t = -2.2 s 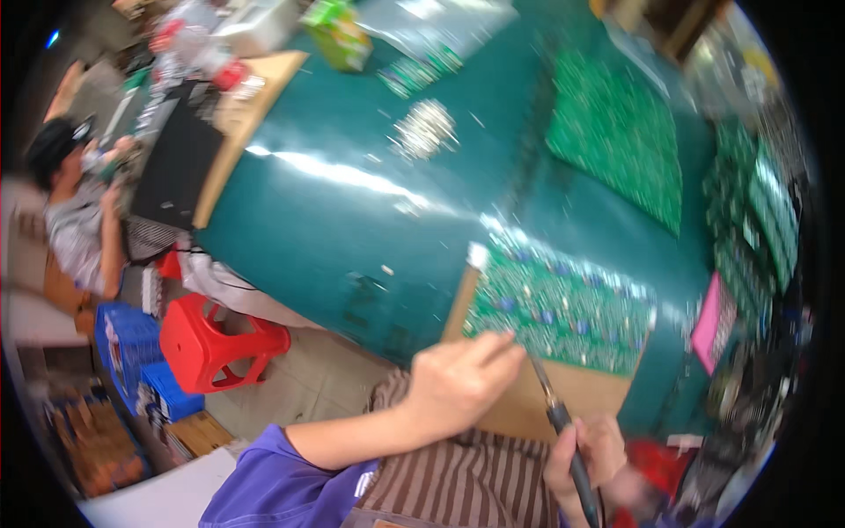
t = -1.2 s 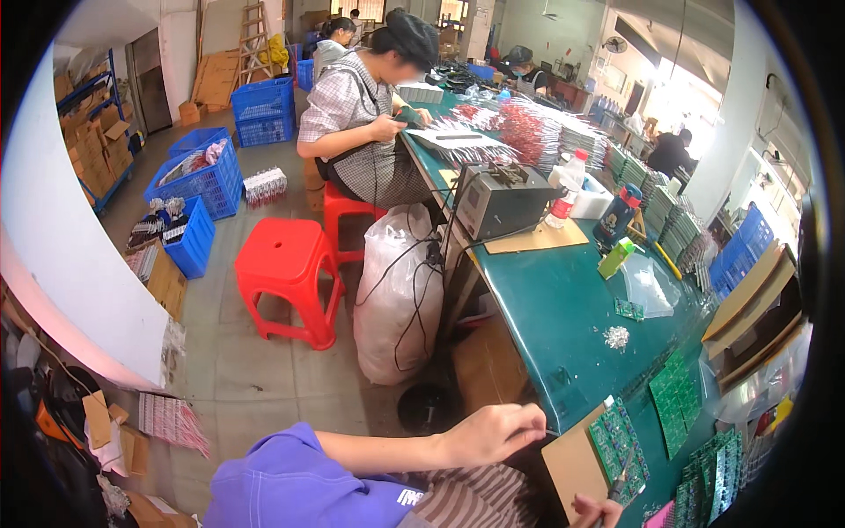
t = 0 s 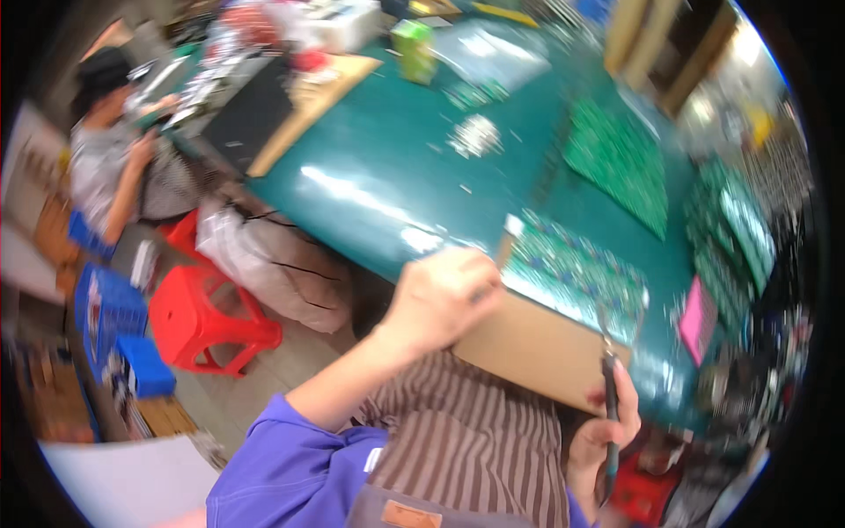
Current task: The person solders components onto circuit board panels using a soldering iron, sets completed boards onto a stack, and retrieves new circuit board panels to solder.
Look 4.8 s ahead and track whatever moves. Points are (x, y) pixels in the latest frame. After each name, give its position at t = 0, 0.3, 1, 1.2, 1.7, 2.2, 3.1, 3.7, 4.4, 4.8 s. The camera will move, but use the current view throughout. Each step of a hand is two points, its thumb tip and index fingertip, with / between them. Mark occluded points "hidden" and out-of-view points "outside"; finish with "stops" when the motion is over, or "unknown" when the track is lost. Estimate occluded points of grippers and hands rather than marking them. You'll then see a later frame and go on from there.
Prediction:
soldering iron: (610, 389) (586, 379) (560, 369) (556, 362) (566, 368) (694, 445) (729, 273) (765, 264) (679, 285) (698, 201)
thin solder wire: (504, 299) (516, 289) (518, 298) (518, 299) (518, 301) (499, 264) hidden hidden hidden hidden
brown cardboard sheet: (541, 337) (541, 337) (541, 337) (541, 337) (541, 337) (541, 337) (559, 329) (541, 336) (597, 202) (630, 128)
green circuit board panel: (576, 277) (576, 277) (576, 277) (576, 277) (576, 277) (576, 277) (691, 242) (744, 226) (750, 237) (750, 237)
left hand: (492, 289)/(491, 284) (500, 293)/(503, 287) (499, 298)/(506, 293) (495, 299)/(507, 293) (494, 301)/(505, 298) (497, 269)/(496, 257) (470, 351)/(534, 277) (435, 329)/(494, 316) (529, 208)/(530, 187) (575, 103)/(561, 103)
right hand: (616, 436)/(612, 363) (584, 385)/(598, 365) (557, 371)/(570, 360) (552, 368)/(568, 351) (564, 378)/(580, 358) (713, 431)/(716, 430) (701, 308)/(730, 270) (746, 280)/(766, 248) (644, 293)/(678, 283) (672, 186)/(695, 185)

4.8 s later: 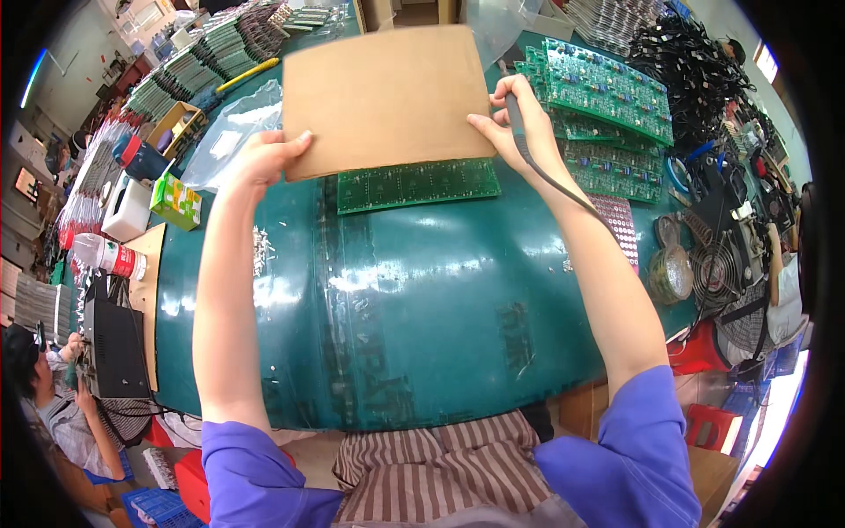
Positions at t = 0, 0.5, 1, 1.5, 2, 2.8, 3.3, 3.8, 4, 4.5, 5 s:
soldering iron: (514, 112) (514, 140) (522, 144) (557, 271) (540, 350) (486, 413) (428, 408) (412, 412) (411, 415) (468, 409) (462, 409)
thin solder wire: hidden hidden hidden hidden hidden hidden (350, 370) (354, 369) (361, 368) (379, 366) (398, 363)
brown cardboard sheet: (385, 103) (407, 138) (408, 140) (429, 377) (435, 405) (460, 422) stops
green circuit board panel: (417, 182) (417, 182) (418, 205) (415, 314) (428, 349) (420, 354) (428, 351) stops
left hand: (309, 136)/(305, 142) (352, 165)/(340, 164) (350, 173)/(342, 167) (314, 340)/(303, 333) (333, 427)/(332, 388) (306, 370)/(325, 350) (338, 379)/(335, 375) (342, 378)/(341, 370) (346, 380)/(346, 371) (382, 385)/(382, 372) (384, 377)/(384, 365)
right hand: (470, 124)/(498, 98) (485, 153)/(503, 130) (487, 159)/(509, 133) (535, 315)/(548, 300) (536, 411)/(540, 379) (500, 473)/(494, 400) (430, 414)/(428, 394) (416, 421)/(408, 402) (416, 422)/(407, 403) (468, 419)/(476, 399) (458, 418)/(462, 399)

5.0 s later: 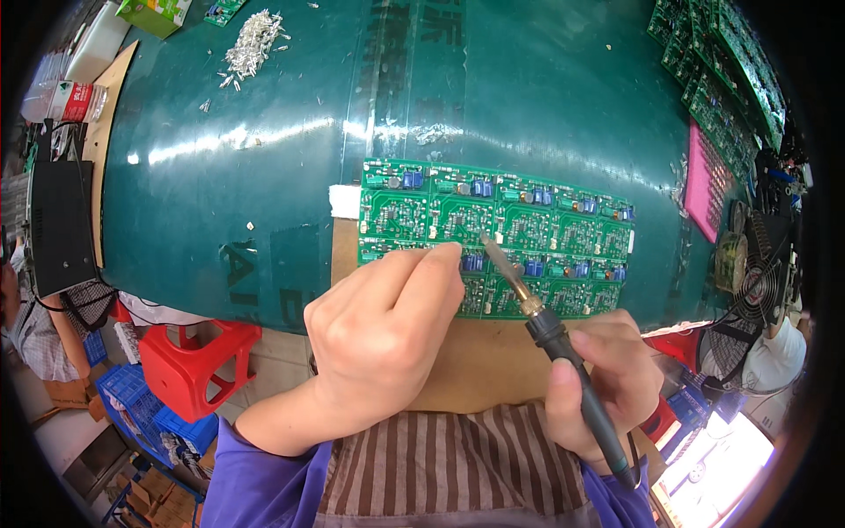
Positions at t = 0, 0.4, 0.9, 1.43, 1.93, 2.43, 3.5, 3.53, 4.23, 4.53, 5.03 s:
soldering iron: (560, 350) (542, 352) (600, 353) (588, 351) (634, 345) (630, 341) (712, 335) (708, 334) (659, 335) (656, 339) (657, 377)
thin solder wire: (467, 251) (467, 248) (515, 260) (513, 255) (562, 258) (563, 252) hidden hidden (459, 327) (458, 323) (464, 330)
left hand: (436, 267)/(447, 250) (436, 270)/(453, 249) (472, 283)/(495, 264) (480, 269)/(497, 256) (519, 283)/(543, 260) (520, 288)/(548, 256) (574, 273)/(593, 274) (574, 276)/(590, 279) (574, 271)/(599, 256) (572, 272)/(599, 254) (572, 305)/(597, 296)
right hand: (546, 360)/(571, 339) (534, 365)/(558, 342) (589, 361)/(616, 342) (580, 362)/(606, 342) (623, 354)/(651, 337) (621, 351)/(644, 334) (714, 331)/(724, 328) (706, 336)/(718, 332) (652, 343)/(669, 328) (646, 350)/(667, 332) (649, 386)/(673, 368)

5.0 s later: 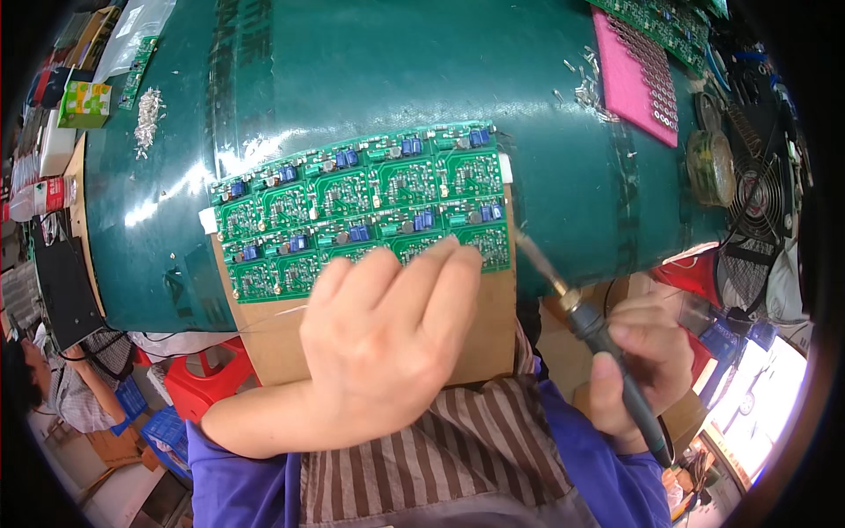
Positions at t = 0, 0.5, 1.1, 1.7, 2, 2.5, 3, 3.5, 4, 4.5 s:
soldering iron: (598, 343) (565, 358) (532, 381) (514, 374) (533, 380) (716, 286) (470, 386) (457, 381) (406, 385) (402, 390)
thin solder wire: (291, 310) (299, 337) (265, 338) (268, 342) (269, 339) (393, 290) (361, 289) (369, 282) (308, 293) (319, 294)
left hand: (444, 266)/(461, 250) (448, 281)/(460, 274) (391, 310)/(396, 286) (388, 318)/(402, 283) (391, 322)/(406, 287) (364, 305)/(370, 297) (338, 303)/(335, 300) (344, 309)/(344, 296) (290, 319)/(287, 296) (295, 316)/(297, 301)
right hand: (587, 355)/(621, 328) (558, 370)/(583, 353) (524, 391)/(549, 375) (511, 383)/(531, 370) (525, 390)/(551, 372) (716, 249)/(723, 244) (469, 395)/(488, 384) (456, 391)/(467, 378) (409, 392)/(413, 381) (404, 398)/(407, 391)

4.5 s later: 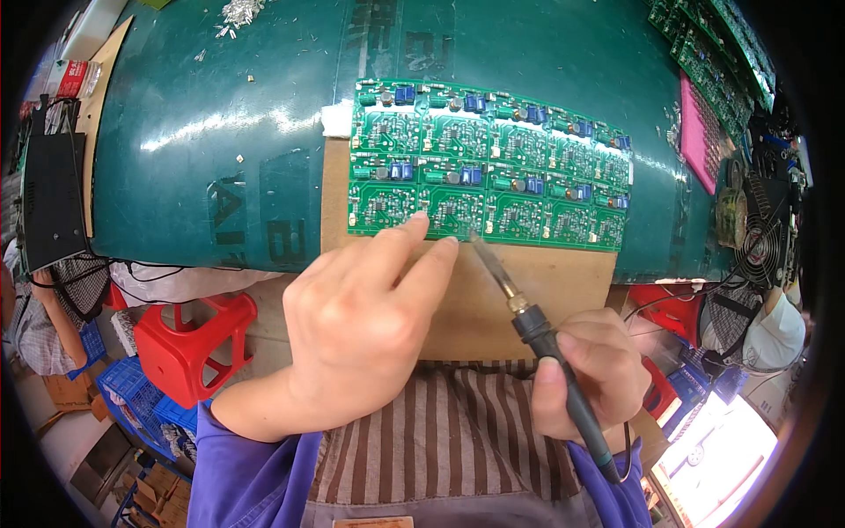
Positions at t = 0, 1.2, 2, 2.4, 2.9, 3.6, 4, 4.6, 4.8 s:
soldering iron: (545, 347) (639, 302) (585, 158) (632, 124) hidden hidden (710, 109) outside outside
brown cardboard sheet: (469, 271) (469, 271) (469, 271) (469, 271) (469, 235) (494, 103) outside outside outside
green circuit board panel: (488, 165) (488, 165) (491, 191) (529, 152) hidden hidden hidden hidden hidden
left hand: (415, 261)/(434, 242) (368, 238)/(375, 223) (400, 305)/(360, 186) (392, 327)/(373, 153) (316, 283)/(344, 206) (348, 89)/(350, 74) outside outside outside
right hand: (536, 358)/(563, 344) (644, 322)/(666, 303) (552, 291)/(588, 180) (618, 238)/(656, 157) unknown

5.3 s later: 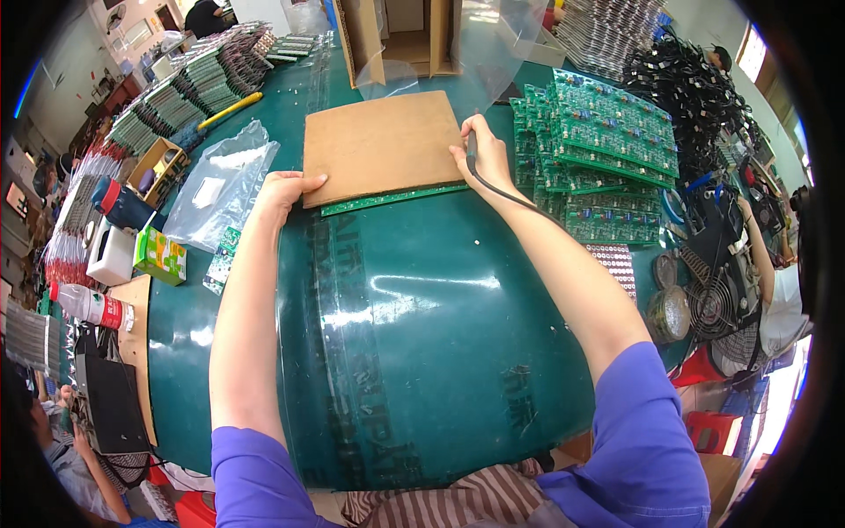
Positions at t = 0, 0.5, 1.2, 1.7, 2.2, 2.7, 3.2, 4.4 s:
soldering iron: (471, 145) (559, 212) (557, 397) (590, 422) (670, 432) (433, 482) (432, 480) (469, 478)
thin solder wire: hidden hidden hidden hidden hidden (357, 440) (365, 440) (403, 438)
brown cardboard sheet: (383, 148) (355, 210) (443, 470) (430, 472) stops
green circuit board panel: (393, 198) (411, 286) (438, 416) (433, 421) stops
left hand: (324, 173)/(313, 174) (273, 294)/(268, 256) (335, 471)/(336, 448) (331, 494)/(345, 454) (317, 445)/(328, 433) (345, 448)/(344, 444) (348, 450)/(347, 444) (386, 450)/(388, 441)
right hand: (456, 147)/(468, 133) (496, 238)/(532, 196) (535, 432)/(543, 428) (577, 460)/(590, 449) (697, 472)/(690, 417) (429, 483)/(434, 476) (429, 482)/(437, 474) (470, 479)/(475, 470)

